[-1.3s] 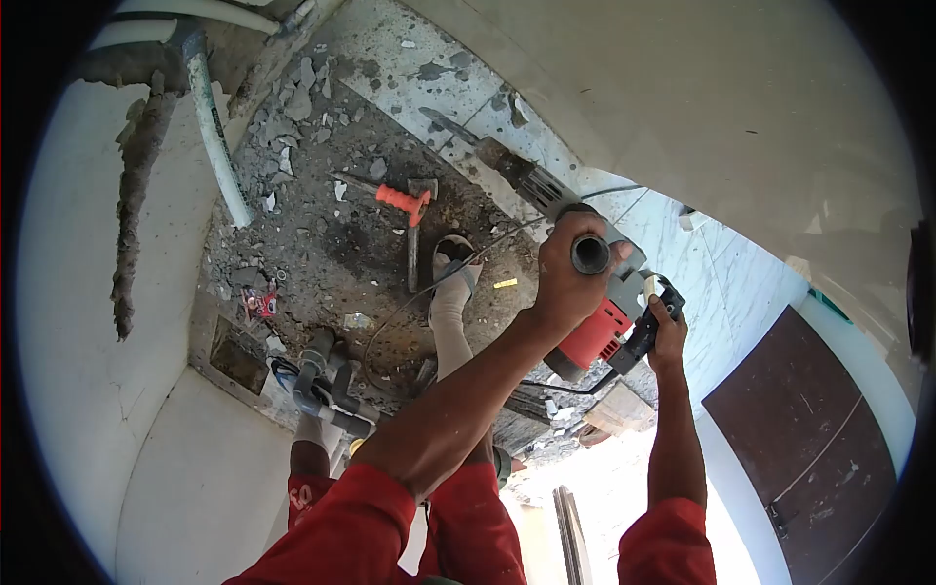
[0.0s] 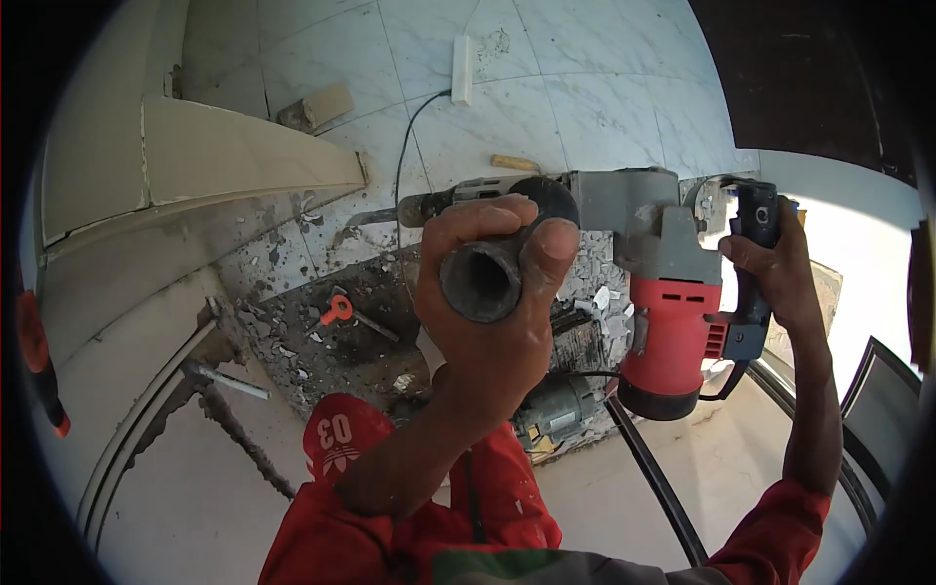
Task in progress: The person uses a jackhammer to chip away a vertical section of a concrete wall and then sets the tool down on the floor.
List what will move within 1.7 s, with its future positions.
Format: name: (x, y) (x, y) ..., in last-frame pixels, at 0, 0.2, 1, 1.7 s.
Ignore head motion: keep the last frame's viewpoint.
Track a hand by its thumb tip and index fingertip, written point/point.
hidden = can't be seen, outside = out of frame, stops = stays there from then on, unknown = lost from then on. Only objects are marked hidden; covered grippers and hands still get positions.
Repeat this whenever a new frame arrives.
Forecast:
red and gray jackhammer: (622, 241) (806, 66) (539, 75) (517, 81)
left hand: (566, 250)/(509, 221) (858, 100)/outside (553, 36)/(530, 41) (546, 47)/(533, 53)

